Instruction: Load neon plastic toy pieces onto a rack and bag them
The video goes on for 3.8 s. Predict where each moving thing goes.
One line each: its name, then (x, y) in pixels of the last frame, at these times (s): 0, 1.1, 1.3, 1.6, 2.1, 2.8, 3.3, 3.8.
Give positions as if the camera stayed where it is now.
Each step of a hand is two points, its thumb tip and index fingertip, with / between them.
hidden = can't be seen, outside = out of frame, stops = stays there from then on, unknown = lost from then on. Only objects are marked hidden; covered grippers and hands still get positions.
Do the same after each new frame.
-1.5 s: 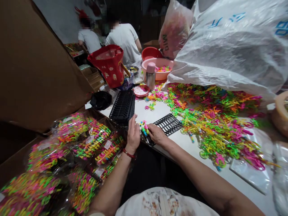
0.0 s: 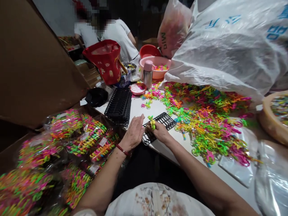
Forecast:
blue and green toy piece: hidden (180, 120) (180, 120) (180, 119) (154, 122) (148, 127) (147, 129) (147, 131)
orange and yellow toy piece: hidden hidden hidden hidden hidden hidden (182, 124) (163, 119)
left hand: (144, 128)/(145, 115) (150, 128)/(151, 126) (147, 128)/(148, 129) (145, 130)/(148, 121) (143, 129)/(145, 115) (147, 131)/(151, 122) (148, 131)/(151, 124) (146, 129)/(149, 117)
right hand: (149, 126)/(148, 128) (182, 126)/(185, 125) (185, 123)/(185, 122) (183, 122)/(181, 120) (148, 126)/(149, 126) (151, 131)/(148, 126) (185, 129)/(185, 127) (167, 127)/(166, 125)

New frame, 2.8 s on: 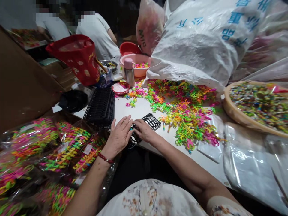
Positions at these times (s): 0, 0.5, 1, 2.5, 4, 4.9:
orange and yellow toy piece: hidden (165, 118) (146, 116) (135, 127) hidden hidden
yellow toy piece: hidden hidden hidden hidden (139, 123) (139, 130)
left hand: (132, 130)/(135, 120) (133, 129)/(135, 122) (130, 129)/(132, 116) (131, 129)/(134, 118) (134, 130)/(139, 119) (139, 133)/(143, 123)
right hand: (137, 129)/(134, 125) (168, 122)/(168, 121) (150, 123)/(149, 121) (135, 130)/(130, 125) (139, 127)/(136, 127) (138, 131)/(135, 128)

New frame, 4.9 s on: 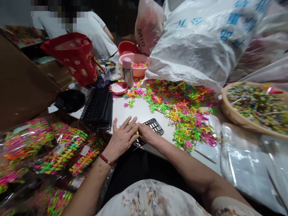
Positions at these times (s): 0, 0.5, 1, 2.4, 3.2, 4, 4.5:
neon green toy piece: hidden hidden hidden hidden (155, 108) (153, 112) (144, 123)
left hand: (138, 134)/(141, 124) (140, 133)/(142, 124) (139, 132)/(141, 120) (136, 130)/(140, 117) (141, 134)/(144, 123) (141, 134)/(142, 121) (140, 134)/(142, 118)
right hand: (137, 132)/(134, 130) (171, 122)/(169, 123) (159, 121)/(160, 118) (141, 128)/(139, 129) (153, 115)/(152, 114) (153, 115)/(152, 115) (143, 128)/(140, 128)

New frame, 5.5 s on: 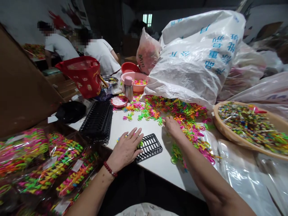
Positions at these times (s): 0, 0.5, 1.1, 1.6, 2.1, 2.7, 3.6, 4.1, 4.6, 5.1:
neon green toy piece: hidden (155, 124) (142, 140) (144, 143) (144, 144) hidden hidden hidden hidden hidden
orange and pink toy piece: hidden hidden hidden hidden hidden (149, 135) (149, 137) (146, 142) hidden hidden
left hand: (141, 149)/(144, 136) (141, 149)/(143, 134) (141, 149)/(143, 132) (146, 150)/(149, 136) (146, 150)/(148, 135) (146, 150)/(148, 131) (146, 150)/(148, 131) (148, 152)/(151, 135) (148, 150)/(150, 136) unknown
right hand: (167, 123)/(166, 122) (159, 126)/(157, 126) (145, 142)/(140, 141) (162, 129)/(157, 127) (169, 120)/(168, 122) (147, 139)/(147, 141) (146, 140)/(144, 140) (147, 143)/(144, 141) (159, 132)/(158, 131) (157, 141)/(157, 141)

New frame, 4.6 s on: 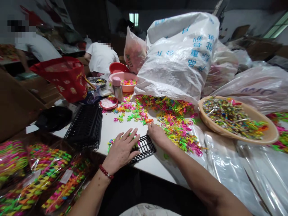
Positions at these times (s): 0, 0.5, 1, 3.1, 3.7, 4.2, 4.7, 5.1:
neon green toy piece: hidden hidden hidden (157, 128) (144, 136) hidden hidden hidden
orange and yellow toy piece: hidden hidden hidden hidden hidden hidden (155, 129) (147, 134)
right hand: (151, 130)/(149, 130) (149, 140)/(149, 139) (148, 137)/(149, 138) (162, 127)/(162, 128) (145, 139)/(141, 137) (151, 138)/(148, 135) (158, 132)/(157, 134) (147, 137)/(143, 136)

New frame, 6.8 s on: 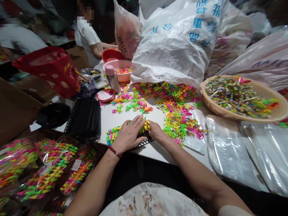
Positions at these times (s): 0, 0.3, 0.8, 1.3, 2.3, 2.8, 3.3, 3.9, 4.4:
black plastic slotted rack: (131, 138) (129, 140) (129, 139) (130, 138) (130, 138) (130, 137) (134, 129) (134, 135) (133, 135)
magenta toy piece: hidden hidden (185, 121) (169, 118) (151, 128) (148, 122) hidden hidden hidden
orange and green toy piece: hidden hidden hidden hidden hidden hidden (164, 119) (143, 131) (138, 139)
left hand: (146, 137)/(146, 119) (149, 135)/(151, 120) (150, 135)/(150, 122) (150, 136)/(150, 119) (151, 138)/(152, 120) (149, 129)/(149, 115) (150, 113)/(144, 101) (121, 143)/(124, 130) (122, 143)/(124, 131)
right hand: (149, 129)/(143, 125) (149, 130)/(145, 127) (190, 121)/(190, 122) (164, 122)/(164, 123) (149, 130)/(145, 127) (159, 112)/(160, 112) (164, 123)/(167, 122) (144, 141)/(143, 139) (136, 147)/(136, 145)

